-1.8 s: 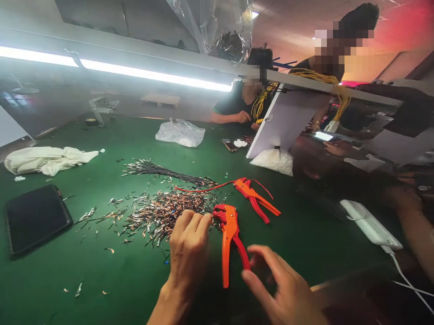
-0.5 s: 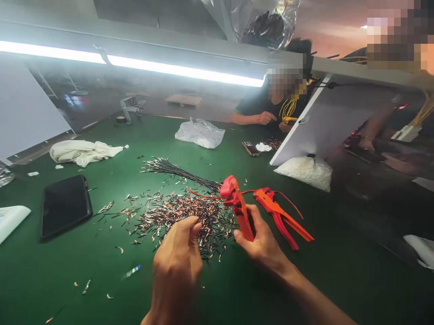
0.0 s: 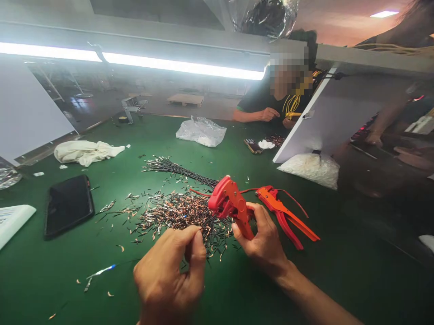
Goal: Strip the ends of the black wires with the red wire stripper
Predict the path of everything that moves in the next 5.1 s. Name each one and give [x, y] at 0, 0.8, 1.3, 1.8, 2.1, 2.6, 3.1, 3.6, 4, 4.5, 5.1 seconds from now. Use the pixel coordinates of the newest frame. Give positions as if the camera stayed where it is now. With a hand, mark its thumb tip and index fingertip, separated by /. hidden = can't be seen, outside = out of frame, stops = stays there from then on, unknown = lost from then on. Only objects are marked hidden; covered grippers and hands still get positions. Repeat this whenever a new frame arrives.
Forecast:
red and orange wire stripper: [238, 209] [240, 211] [238, 213] [237, 214] [234, 214] [229, 213] [229, 233] [240, 228] [235, 235] stops
black wire with blue tip: [132, 263] [135, 262] [138, 258] [142, 257] [143, 258] [139, 260] [139, 246] [130, 242] [121, 245] [126, 247] [127, 251]
left hand: [195, 235]/[202, 235] [196, 237]/[201, 249] [195, 235]/[203, 243] [196, 232]/[201, 237] [196, 229]/[200, 233] [190, 226]/[195, 228] [185, 225]/[193, 224] [176, 225]/[188, 219] [179, 226]/[190, 218] [181, 229]/[194, 221] [177, 230]/[193, 225]
right hand: [237, 224]/[241, 210] [236, 223]/[245, 210] [235, 224]/[243, 210] [235, 225]/[243, 210] [230, 224]/[241, 211] [228, 226]/[233, 221] [232, 256]/[223, 246] [245, 265]/[228, 243] [244, 282]/[225, 252] [243, 288]/[224, 260] [237, 287]/[235, 270]

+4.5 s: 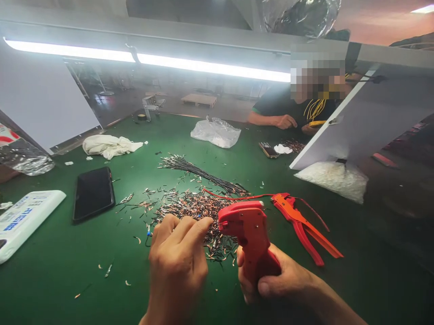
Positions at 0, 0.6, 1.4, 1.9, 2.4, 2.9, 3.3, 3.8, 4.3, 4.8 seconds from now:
red and orange wire stripper: [256, 245] [255, 243] [251, 241] [248, 245] [247, 243] [247, 246] [250, 248] stops
black wire with blue tip: [149, 239] [150, 244] [207, 223] [207, 224] [151, 237] [143, 247] [136, 242] [136, 232] [150, 231] [144, 238]
left hand: [200, 228]/[213, 221] [196, 228]/[212, 225] [201, 228]/[208, 225] [203, 232]/[210, 232] [200, 229]/[208, 231] [202, 233]/[211, 234] [193, 238]/[206, 234] [192, 234]/[205, 236] [194, 237]/[203, 230] [194, 237]/[202, 235]
right hand: [262, 297]/[240, 264] [256, 295]/[251, 276] [246, 272]/[249, 281] [247, 285]/[245, 288] [258, 287]/[242, 290] [257, 295]/[242, 291] [255, 294]/[249, 298] [251, 295]/[250, 294] [242, 287]/[251, 301] [236, 284]/[256, 292]

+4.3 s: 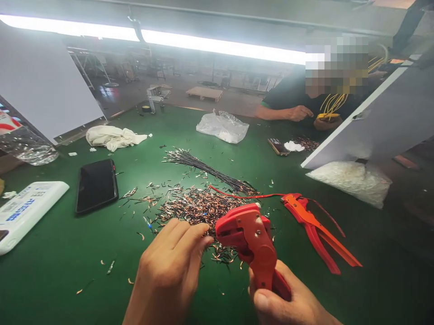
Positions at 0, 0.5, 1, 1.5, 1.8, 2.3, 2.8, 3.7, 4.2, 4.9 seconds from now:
red and orange wire stripper: [263, 254] [263, 256] [254, 255] [254, 254] [254, 250] [253, 250] [255, 248] [262, 254] [261, 253] [279, 224]
black wire with blue tip: [153, 231] [148, 238] [143, 248] [152, 240] [153, 236] [135, 242] [125, 273] [130, 266] [214, 235] [209, 241]
left hand: [201, 238]/[211, 232] [202, 240]/[210, 238] [201, 235]/[208, 240] [197, 236]/[210, 238] [198, 234]/[209, 234] [202, 235]/[209, 239] [198, 235]/[206, 235] [200, 238]/[212, 235] [205, 241]/[215, 238] [211, 253]/[216, 278]
right hand: [256, 299]/[261, 310] [248, 295]/[267, 300] [251, 293]/[254, 320] [248, 292]/[252, 317] [249, 284]/[249, 308] [252, 289]/[248, 309] [260, 293]/[251, 307] [254, 297]/[261, 315] [246, 279]/[264, 296] [268, 233]/[273, 258]

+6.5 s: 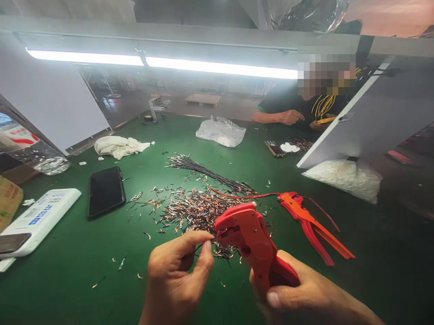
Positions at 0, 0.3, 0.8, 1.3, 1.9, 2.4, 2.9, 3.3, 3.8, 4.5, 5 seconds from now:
red and orange wire stripper: [262, 254] [261, 254] [261, 250] [256, 246] [254, 245] [257, 248] [260, 244] [262, 245] [257, 252] [255, 251] [257, 246]
black wire with blue tip: [201, 247] [201, 246] [200, 243] [211, 232] [212, 233] [213, 233] hidden hidden hidden [146, 244] [138, 250]
left hand: [207, 242]/[216, 246] [204, 244]/[215, 251] [205, 241]/[212, 245] [205, 237]/[211, 234] [202, 234]/[209, 238] [204, 238]/[211, 237] [207, 240]/[216, 238] [199, 236]/[204, 235] [198, 239]/[204, 244] [198, 235]/[206, 240] [196, 235]/[205, 238]
right hand: [272, 307]/[263, 292] [266, 301]/[254, 278] [250, 283]/[269, 286] [254, 273]/[264, 286] [262, 283]/[255, 299] [271, 291]/[262, 310] [264, 284]/[266, 306] [271, 285]/[263, 301] [265, 301]/[258, 299] [271, 303]/[259, 305] [272, 286]/[260, 299]

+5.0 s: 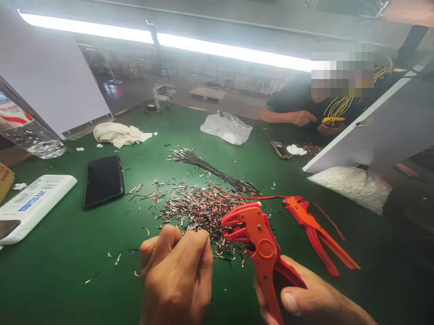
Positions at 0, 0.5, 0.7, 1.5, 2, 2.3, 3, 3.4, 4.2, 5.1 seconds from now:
red and orange wire stripper: [266, 253] [268, 254] [268, 256] [270, 262] [265, 255] [267, 241] [258, 255] [256, 257] [271, 230] [266, 253]
black wire with blue tip: [138, 250] [140, 249] [143, 248] [156, 238] [176, 245] [198, 246] [132, 264] [135, 271] [162, 223] hidden
left hand: [202, 237]/[212, 241] [202, 237]/[213, 244] [205, 240]/[216, 248] [204, 242]/[218, 244] [206, 248]/[215, 250] [204, 245]/[211, 248] [199, 236]/[211, 236] [202, 233]/[213, 238] [210, 242]/[220, 241] [203, 245]/[213, 251]
right hand: [285, 300]/[267, 310] [292, 318]/[266, 316] outside/[269, 313] [269, 311]/[269, 307] [263, 297]/[274, 307] [268, 275]/[266, 296] [270, 310]/[254, 309] [269, 311]/[252, 312] [261, 251]/[263, 257] [281, 292]/[256, 311]

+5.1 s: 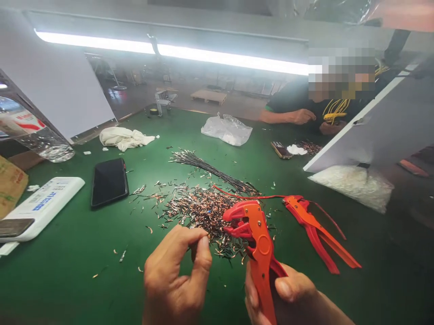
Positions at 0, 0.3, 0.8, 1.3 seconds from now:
red and orange wire stripper: [263, 249] [261, 256] stops
left hand: [201, 240]/[211, 245] [205, 241]/[217, 244] [210, 241]/[223, 246] [198, 235]/[208, 234]
right hand: [277, 285]/[254, 304] [283, 297]/[259, 319] [278, 308]/[262, 319] [259, 303]/[256, 299]

